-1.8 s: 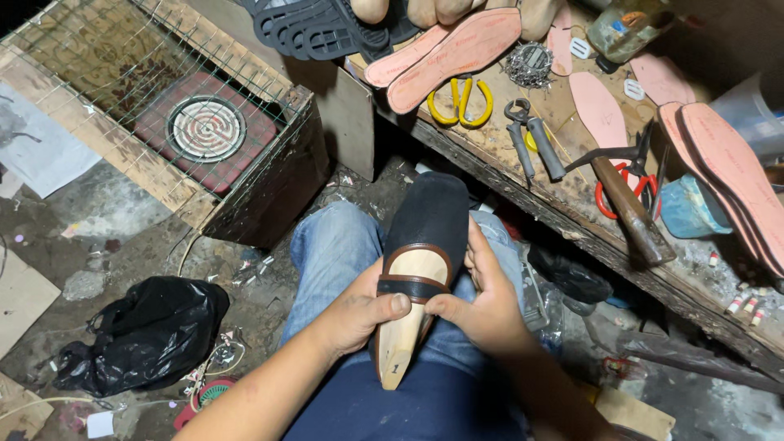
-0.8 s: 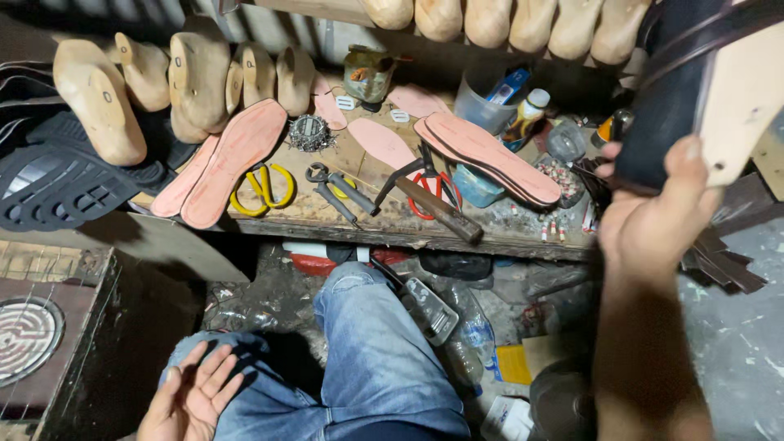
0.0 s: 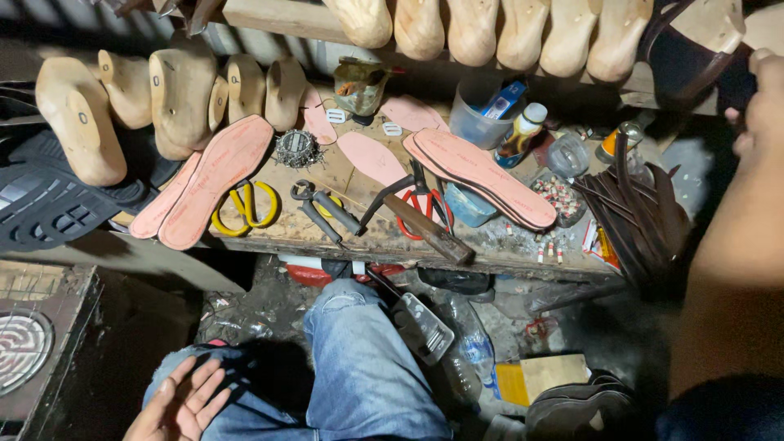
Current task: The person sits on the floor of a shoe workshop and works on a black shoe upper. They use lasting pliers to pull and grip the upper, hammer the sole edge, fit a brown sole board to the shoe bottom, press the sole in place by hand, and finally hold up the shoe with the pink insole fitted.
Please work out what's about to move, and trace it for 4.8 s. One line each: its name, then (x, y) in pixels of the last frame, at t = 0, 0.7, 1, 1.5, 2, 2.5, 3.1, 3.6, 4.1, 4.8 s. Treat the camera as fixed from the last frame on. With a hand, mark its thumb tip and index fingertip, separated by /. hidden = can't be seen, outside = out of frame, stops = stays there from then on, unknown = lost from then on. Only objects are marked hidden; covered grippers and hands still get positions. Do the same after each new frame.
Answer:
bare wooden shoe last: (619, 37) (629, 11) (637, 27) (327, 310) (277, 364) (281, 371) (300, 371) (300, 371) (260, 382) (275, 377)
pink insole with brown reverse side: (217, 181) (217, 181) (217, 181) (217, 181) (217, 181) (220, 169) (187, 366) (229, 352) (249, 416) (270, 358)
left hand: (166, 373)/(196, 352) (193, 368)/(215, 350) (198, 369)/(218, 349) (305, 368)/(305, 330) (270, 387)/(260, 330) (303, 396)/(276, 339) (217, 370)/(231, 346) (249, 380)/(263, 344) (235, 420)/(225, 377) (247, 405)/(219, 358)
right hand: (757, 20)/(733, 39) (607, 2)/(622, 7) (690, 26)/(655, 26) (378, 347)/(350, 315) (366, 261)/(360, 246) (225, 233)/(177, 200) (253, 414)/(228, 392) (283, 350)/(278, 350) (317, 374)/(294, 349) (292, 376)/(264, 332)

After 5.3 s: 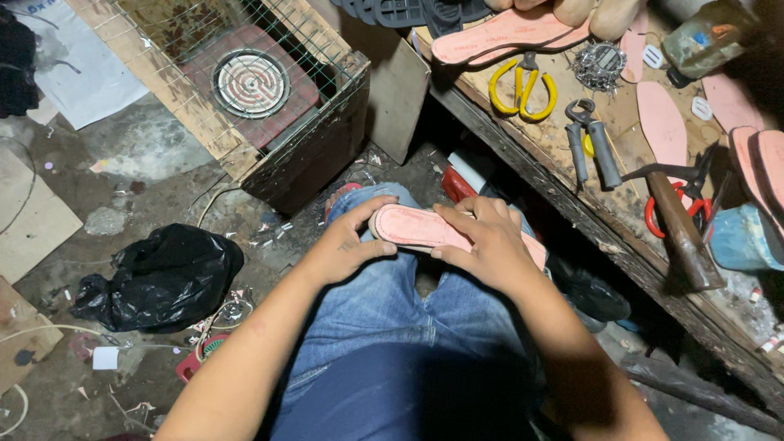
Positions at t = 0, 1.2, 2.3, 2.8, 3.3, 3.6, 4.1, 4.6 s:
bare wooden shoe last: (423, 249) (427, 223) (431, 246) (424, 247) (421, 250) (426, 250) (449, 256) (447, 257)
pink insole with brown reverse side: (451, 233) (422, 250) (453, 227) (448, 226) (446, 229) (452, 227) (460, 230) (458, 230)
left hand: (394, 253)/(395, 200) (340, 240)/(351, 218) (394, 216)/(395, 202) (403, 251)/(400, 202) (404, 256)/(400, 209) (403, 256)/(401, 210) stops
right hand: (437, 258)/(439, 210) (506, 275)/(512, 261) (448, 252)/(459, 202) (432, 248)/(436, 204) (428, 252)/(430, 209) (437, 246)/(446, 184) (509, 89)/(509, 83) (519, 64)/(524, 68)

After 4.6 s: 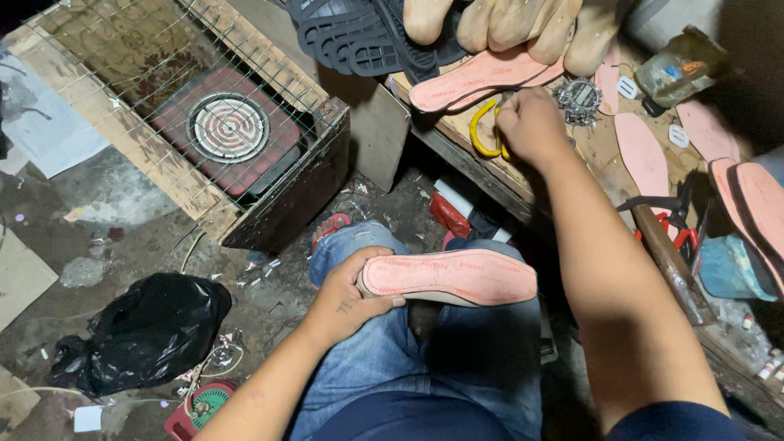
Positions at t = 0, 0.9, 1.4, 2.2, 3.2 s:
bare wooden shoe last: (439, 298) (422, 297) (373, 285) (468, 305) (436, 294)
pink insole with brown reverse side: (448, 274) (464, 279) (465, 279) (457, 280) (440, 270)
right hand: (497, 101)/(502, 104) (406, 277)/(396, 268) (390, 280)/(389, 273) (380, 297)/(377, 286) (457, 261)/(466, 231)

